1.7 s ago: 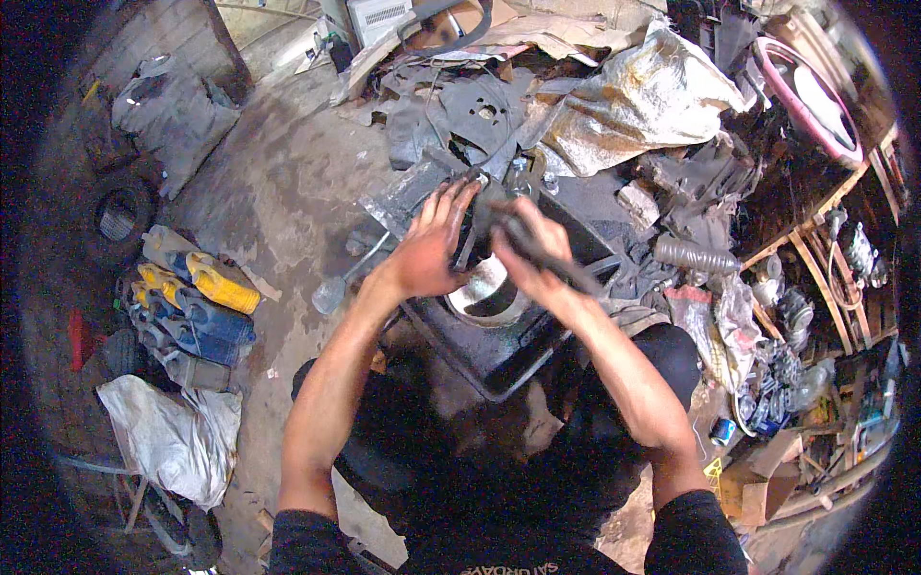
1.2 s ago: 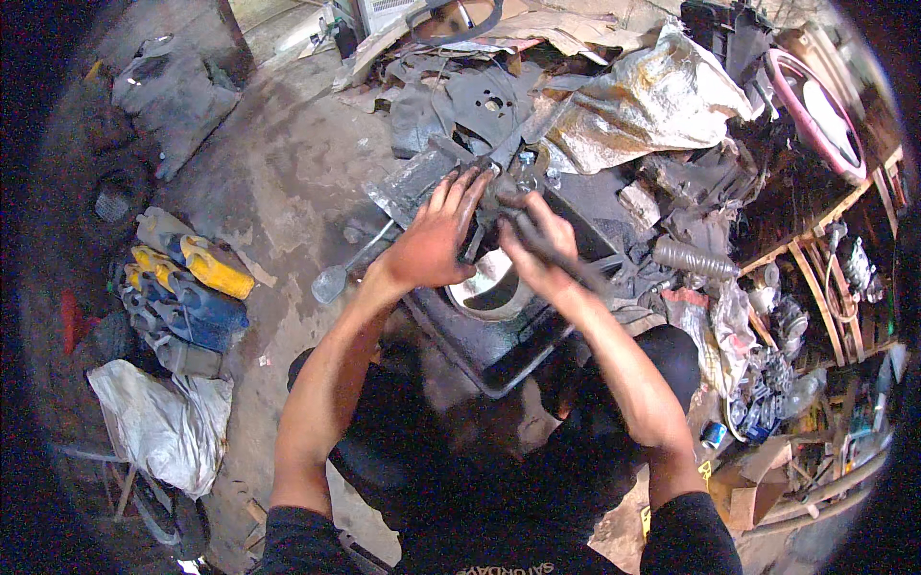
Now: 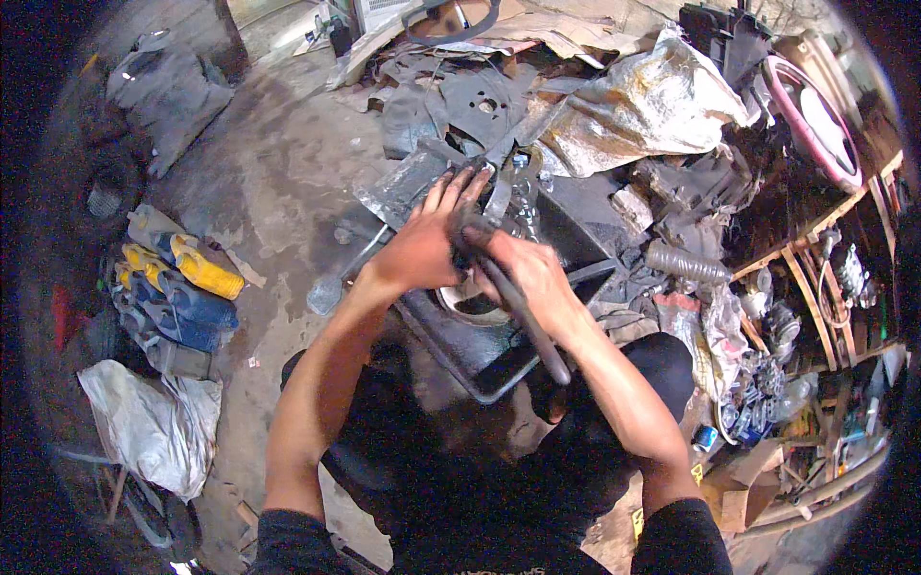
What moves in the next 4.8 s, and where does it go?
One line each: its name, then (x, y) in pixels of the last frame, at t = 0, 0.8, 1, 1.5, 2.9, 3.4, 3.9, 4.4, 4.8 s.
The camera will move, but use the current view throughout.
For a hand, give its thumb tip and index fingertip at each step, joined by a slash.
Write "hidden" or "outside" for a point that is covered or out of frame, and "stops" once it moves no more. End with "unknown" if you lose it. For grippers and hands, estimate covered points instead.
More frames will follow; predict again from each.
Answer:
dark long-handled brush: (511, 295) (576, 226) (598, 206) (565, 218) (532, 271) (545, 275) (524, 284) (508, 295) (523, 296)
metal crankshaft assembly: (492, 206) (480, 220) (486, 220) (481, 220) (478, 214) (480, 221) (488, 212) (496, 206) (491, 212)
right hand: (487, 271)/(488, 243) (525, 202)/(530, 177) (541, 187)/(544, 170) (513, 211)/(520, 185) (497, 260)/(497, 232) (508, 255)/(497, 217) (491, 262)/(491, 242) (492, 265)/(486, 244) (501, 265)/(490, 235)

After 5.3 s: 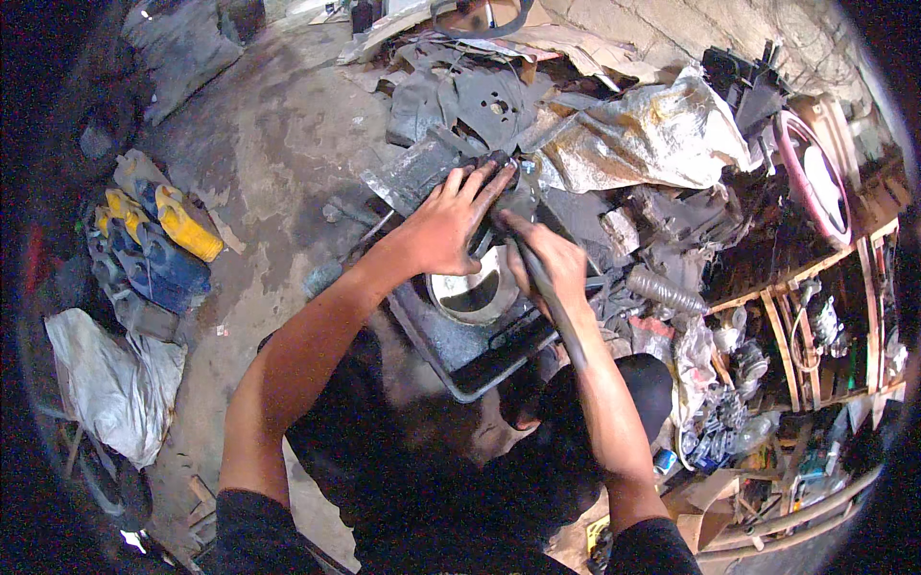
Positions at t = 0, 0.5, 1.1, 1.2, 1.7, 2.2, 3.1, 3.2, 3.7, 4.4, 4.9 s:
dark long-handled brush: (540, 280) (545, 266) (593, 244) (558, 267) (588, 232) (576, 258) (555, 252) (542, 266) (523, 279) (541, 268) (538, 260)
right hand: (520, 240)/(518, 214) (513, 246)/(506, 218) (552, 214)/(557, 196) (529, 222)/(536, 202) (549, 214)/(553, 198) (531, 215)/(540, 196) (516, 240)/(522, 213) (505, 254)/(506, 231) (489, 254)/(489, 234) (507, 251)/(511, 231) (501, 249)/(503, 224)

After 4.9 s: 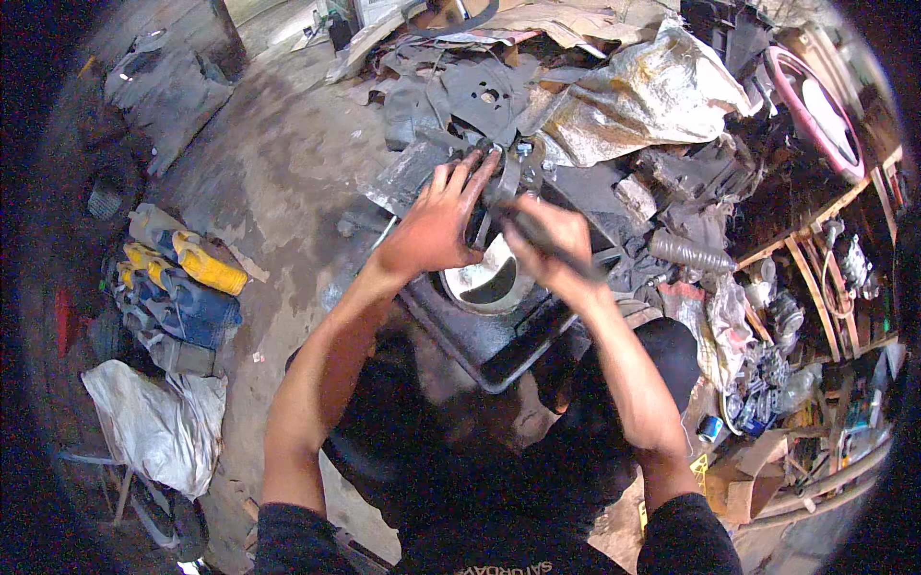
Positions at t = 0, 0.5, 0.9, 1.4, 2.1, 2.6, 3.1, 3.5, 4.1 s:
dark long-handled brush: (543, 241) (573, 220) (541, 231) (566, 238) (546, 250) (570, 222) (571, 249) (550, 254) (593, 211)
right hand: (504, 236)/(501, 211) (529, 233)/(532, 202) (531, 241)/(532, 220) (523, 231)/(522, 198) (522, 236)/(511, 202) (543, 217)/(551, 193) (518, 216)/(524, 193) (501, 247)/(502, 225) (533, 194)/(537, 177)

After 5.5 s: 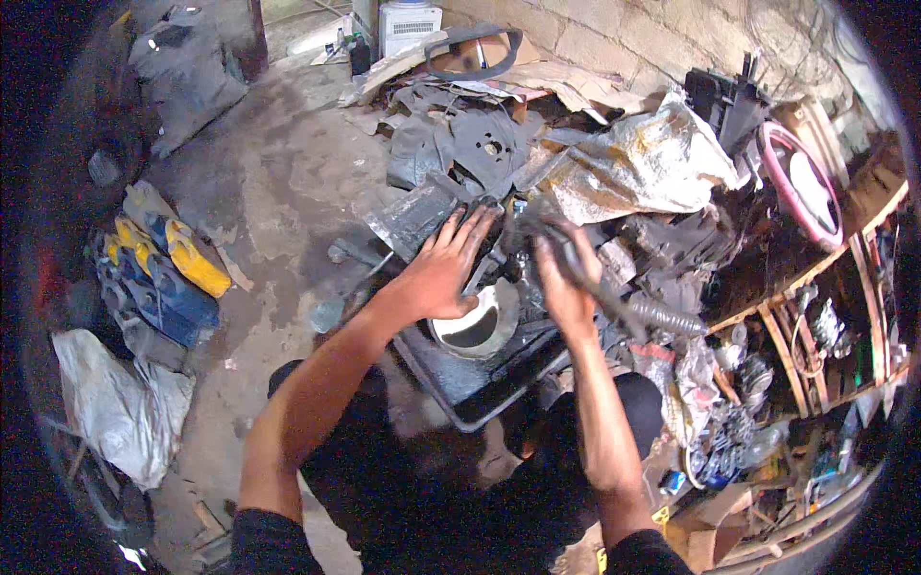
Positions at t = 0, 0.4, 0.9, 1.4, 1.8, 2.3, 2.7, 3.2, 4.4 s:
dark long-handled brush: (578, 275) (546, 299) (507, 322) (524, 317) (511, 308) (522, 318) (513, 326) (527, 302) (569, 243)
metal crankshaft assembly: (491, 254) (484, 253) (484, 252) (484, 253) (488, 243) (487, 250) (482, 255) (482, 257) (471, 258)
left hand: (471, 298)/(486, 211) (461, 304)/(484, 214) (464, 307)/(485, 215) (471, 308)/(488, 214) (468, 302)/(485, 207) (465, 301)/(486, 212) (457, 303)/(480, 210) (452, 298)/(480, 208) (443, 305)/(473, 213)
right hand: (534, 244)/(543, 222) (512, 282)/(514, 257) (505, 308)/(485, 281) (500, 295)/(497, 269) (495, 295)/(487, 265) (508, 310)/(496, 285) (503, 313)/(491, 286) (518, 278)/(516, 253) (531, 229)/(533, 209)

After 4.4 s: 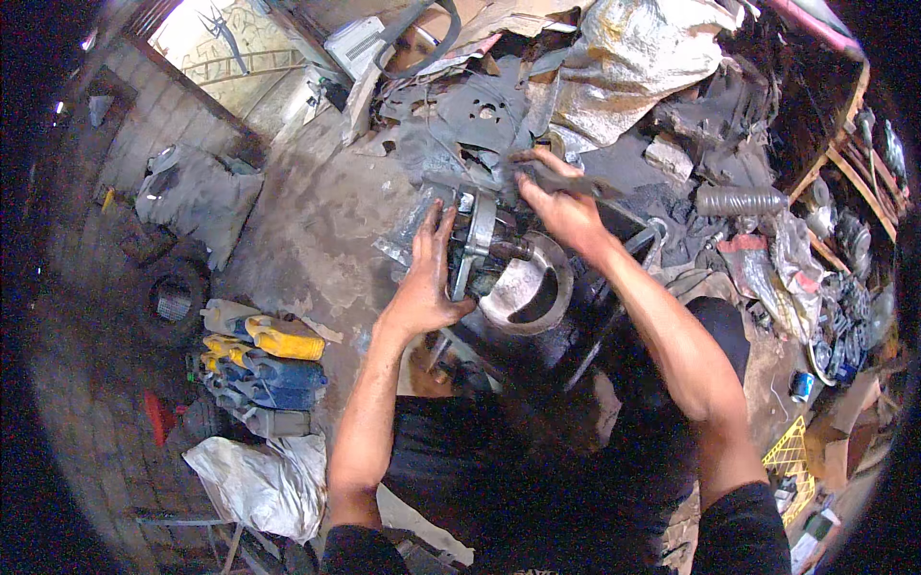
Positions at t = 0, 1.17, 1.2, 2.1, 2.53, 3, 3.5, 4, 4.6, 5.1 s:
dark long-handled brush: (564, 184) (558, 259) (538, 281) (560, 279) (560, 239) (581, 234) (585, 255) (579, 226) (583, 193) (574, 224)
metal crankshaft assembly: (476, 246) (482, 243) (482, 247) (495, 229) (494, 231) (493, 231) (492, 229) (492, 227) (502, 229) (478, 241)
left hand: (473, 301)/(453, 205) (491, 292)/(456, 202) (491, 291)/(456, 203) (512, 275)/(469, 190) stops
right hand: (515, 191)/(509, 169) (527, 244)/(510, 213) (520, 264)/(494, 236) (531, 252)/(509, 236) (515, 231)/(500, 207) (531, 215)/(519, 184) (541, 241)/(524, 208) (527, 201)/(521, 175) (539, 195)/(541, 176) (505, 231)/(499, 208)

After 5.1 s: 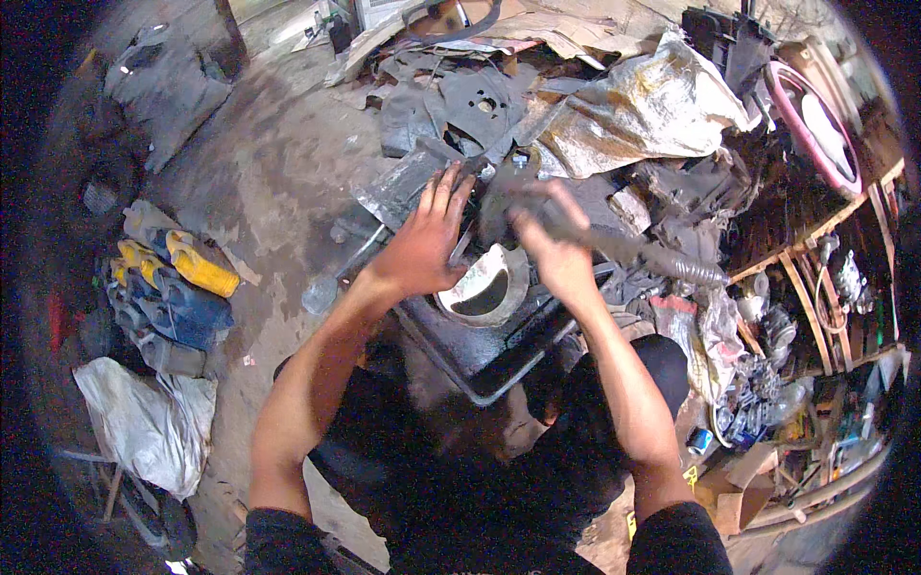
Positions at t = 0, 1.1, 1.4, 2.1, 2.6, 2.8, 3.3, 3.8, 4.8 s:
dark long-handled brush: (578, 234) (578, 241) (569, 214) (567, 239) (558, 230) (561, 230) (575, 217) (603, 221) (543, 248)
metal crankshaft assembly: (473, 218) (481, 218) (491, 218) (483, 217) (480, 219) (480, 219) (495, 217) (490, 217) (490, 209)
right hand: (512, 218)/(513, 195) (528, 208)/(533, 185) (528, 200)/(537, 183) (513, 212)/(513, 197) (508, 214)/(514, 194) (503, 219)/(507, 204) (531, 199)/(539, 188) (539, 203)/(543, 186) (509, 221)/(509, 205)

